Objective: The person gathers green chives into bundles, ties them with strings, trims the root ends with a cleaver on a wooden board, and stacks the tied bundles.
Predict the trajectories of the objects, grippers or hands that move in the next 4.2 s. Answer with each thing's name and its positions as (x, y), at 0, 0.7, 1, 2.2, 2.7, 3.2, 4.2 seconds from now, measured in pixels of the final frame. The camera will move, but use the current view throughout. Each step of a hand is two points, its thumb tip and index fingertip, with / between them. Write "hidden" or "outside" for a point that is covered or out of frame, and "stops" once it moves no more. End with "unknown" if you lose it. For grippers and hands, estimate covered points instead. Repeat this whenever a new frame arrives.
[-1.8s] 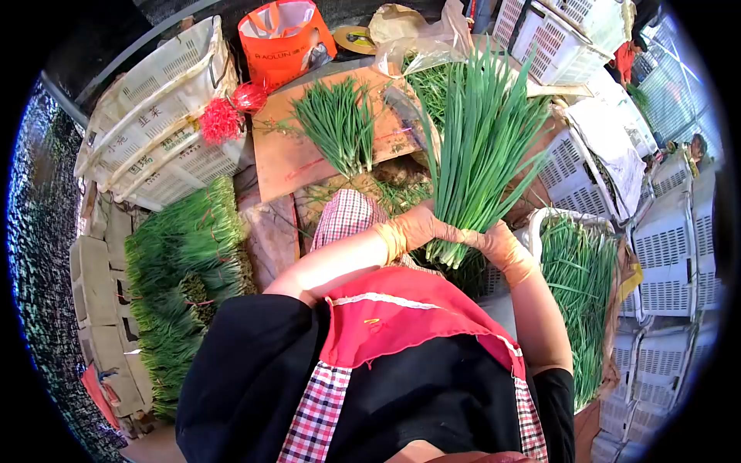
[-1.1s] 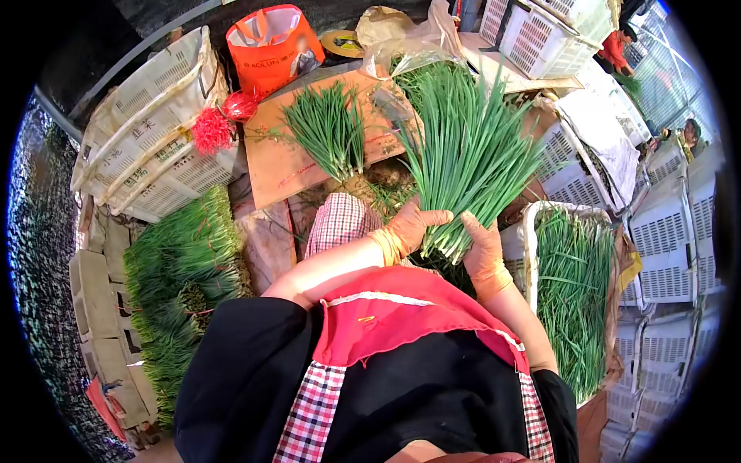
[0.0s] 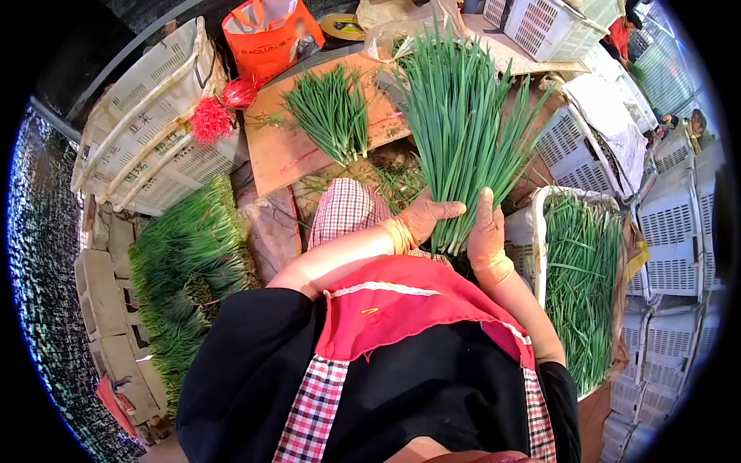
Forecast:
bunch of green chives: (461, 145) (480, 110) (472, 94) (317, 103) (321, 101) (325, 99) (318, 107)
left hand: (465, 207)/(473, 183) (467, 206)/(462, 150) (459, 192)/(451, 137) (337, 129)/(296, 119) (344, 133)/(301, 117) (348, 135)/(302, 116) (338, 128)/(320, 110)
right hand: (488, 191)/(476, 179) (478, 175)/(459, 166) (471, 162)/(450, 159) (339, 117)/(346, 108) (345, 113)/(353, 111) (364, 62)/(372, 69) (322, 78)/(319, 74)

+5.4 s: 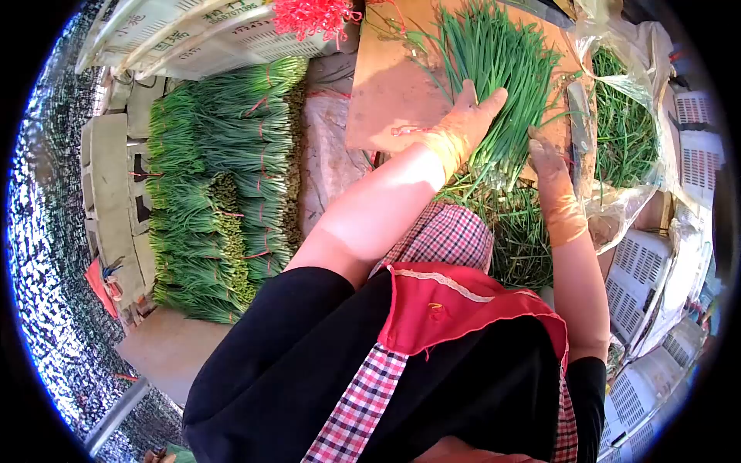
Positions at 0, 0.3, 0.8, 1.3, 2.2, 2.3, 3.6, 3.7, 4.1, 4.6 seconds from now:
bunch of green chives: (500, 93) (491, 87) (493, 97) (496, 100) (488, 91) stops
left hand: (503, 90)/(469, 88) (475, 107)/(448, 91) (494, 128)/(433, 83) (492, 128)/(430, 83) (469, 96)/(437, 85) (467, 95)/(437, 85) (459, 82)/(435, 77) (466, 92)/(437, 89) (463, 94)/(438, 89) (483, 125)/(444, 85)
right hand: (532, 145)/(531, 131) (496, 137)/(500, 112) (516, 154)/(519, 132) (490, 250)/(495, 240) (466, 179)/(464, 143) (466, 175)/(464, 138) (514, 248)/(521, 245) (521, 281)/(524, 270) (508, 175)/(512, 155) (515, 105)/(522, 109)

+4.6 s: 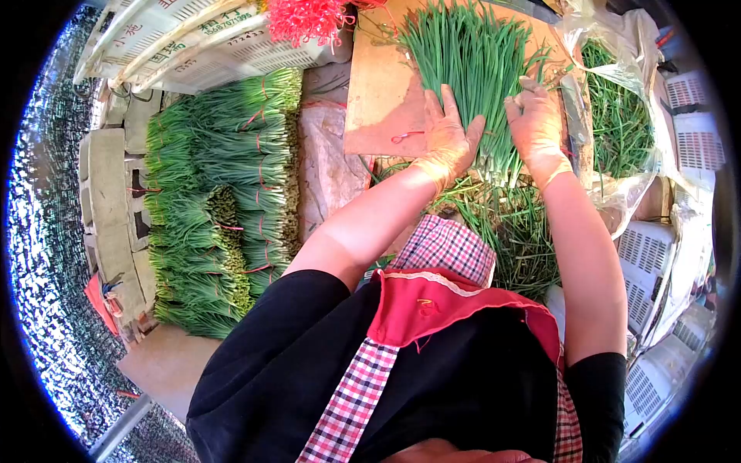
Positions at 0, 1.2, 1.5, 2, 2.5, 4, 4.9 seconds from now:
bunch of green chives: (480, 90) (479, 76) (478, 81) (478, 92) (478, 92) (465, 76) (481, 91)
red tying string: (410, 135) (420, 128) (423, 126) (533, 140) (533, 119) (398, 112) (398, 112)
left hand: (480, 123)/(439, 86) (446, 114)/(441, 89) (416, 131)/(415, 128) (416, 114)/(414, 112) (412, 109)/(413, 108) (507, 157)/(503, 105) (461, 125)/(457, 123)
right hand: (510, 100)/(517, 104) (439, 136)/(454, 76) (441, 131)/(458, 76) (538, 148)/(537, 135) (536, 130)/(537, 122) (547, 32)/(542, 28) (533, 286)/(542, 272)

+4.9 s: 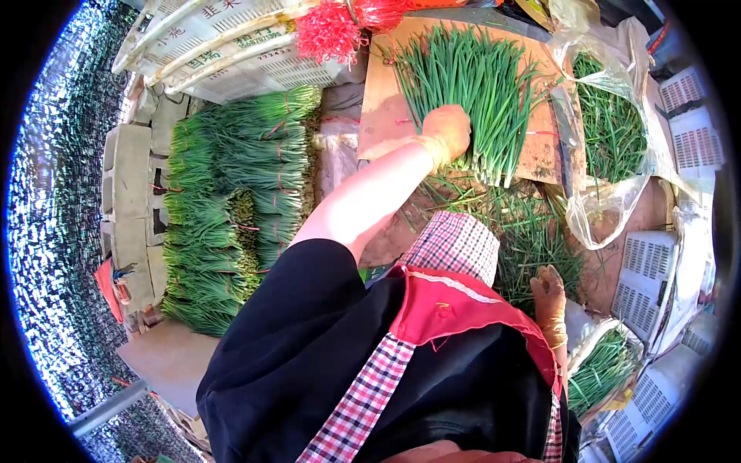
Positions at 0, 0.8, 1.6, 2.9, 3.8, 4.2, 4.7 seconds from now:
bunch of green chives: (475, 102) (474, 90) (473, 95) (507, 106) stops
left hand: (459, 132)/(455, 131) (480, 102)/(474, 112) (445, 4)/(446, 6) (592, 283)/(613, 261) (577, 321)/(589, 304) (569, 329)/(582, 310) (568, 336)/(580, 320)
right hand: (532, 283)/(540, 270) (467, 147)/(493, 116) (474, 136)/(489, 129) (486, 460)/outside (485, 461)/(503, 460) (472, 459)/(495, 459) (472, 459)/(490, 456)

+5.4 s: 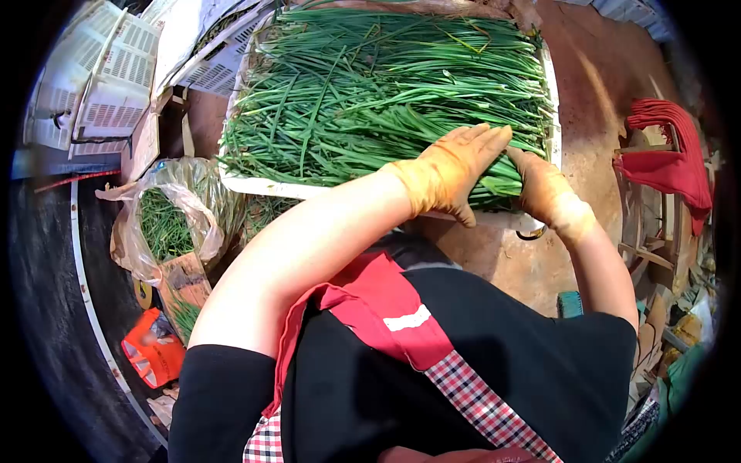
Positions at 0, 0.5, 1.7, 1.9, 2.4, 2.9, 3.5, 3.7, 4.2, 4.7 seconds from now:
bunch of green chives: (423, 141) (452, 141) (240, 148) (222, 196) (181, 274) (135, 281) (141, 289) (151, 285) (127, 299) (159, 321)
left hand: (467, 210)/(511, 128) (476, 174)/(474, 128) (125, 102)/(150, 84) (133, 216)/(165, 179) (148, 310)/(149, 289) (134, 333)/(128, 312) (165, 318)/(141, 327) (173, 311)/(146, 320) (109, 346)/(100, 337) (105, 353)/(106, 348)
right hand: (511, 185)/(502, 152) (523, 151)/(496, 109) (109, 94)/(125, 56) (133, 173)/(142, 156) (150, 281)/(131, 301) (145, 323)/(137, 316) (159, 333)/(153, 326) (170, 328)/(163, 327) (118, 351)/(118, 343) (205, 311)/(203, 302)

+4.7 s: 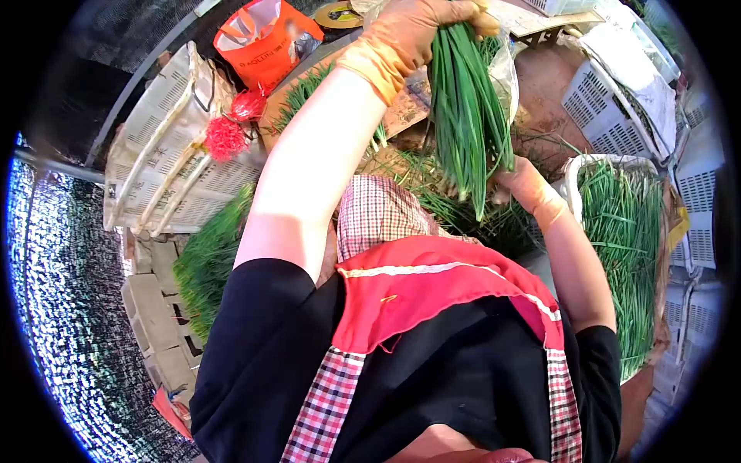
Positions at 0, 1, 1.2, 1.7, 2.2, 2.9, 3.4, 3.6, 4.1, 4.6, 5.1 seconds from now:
bunch of green chives: (465, 98) (379, 78) (379, 84) (392, 84) (393, 82) (391, 79) (398, 76) (394, 77) (406, 86) (434, 98) (406, 94)
left hand: (490, 7)/(500, 16) (297, 9)/(312, 2) (295, 12)/(308, 8) (309, 10)/(325, 9) (303, 7)/(315, 1) (304, 9)/(316, 4) (312, 6)/(328, 5) (305, 7)/(318, 3) (314, 17)/(327, 12) (352, 22)/(367, 18) (303, 22)/(316, 19)
right hand: (488, 173)/(480, 158) (488, 174)/(488, 155) (492, 191)/(490, 185) (493, 178)/(492, 176) (499, 172)/(494, 163) (493, 154)/(497, 146) (495, 155)/(499, 148) (516, 177)/(521, 169) (502, 156)/(492, 149) (536, 181)/(527, 156) (535, 163)/(533, 150)

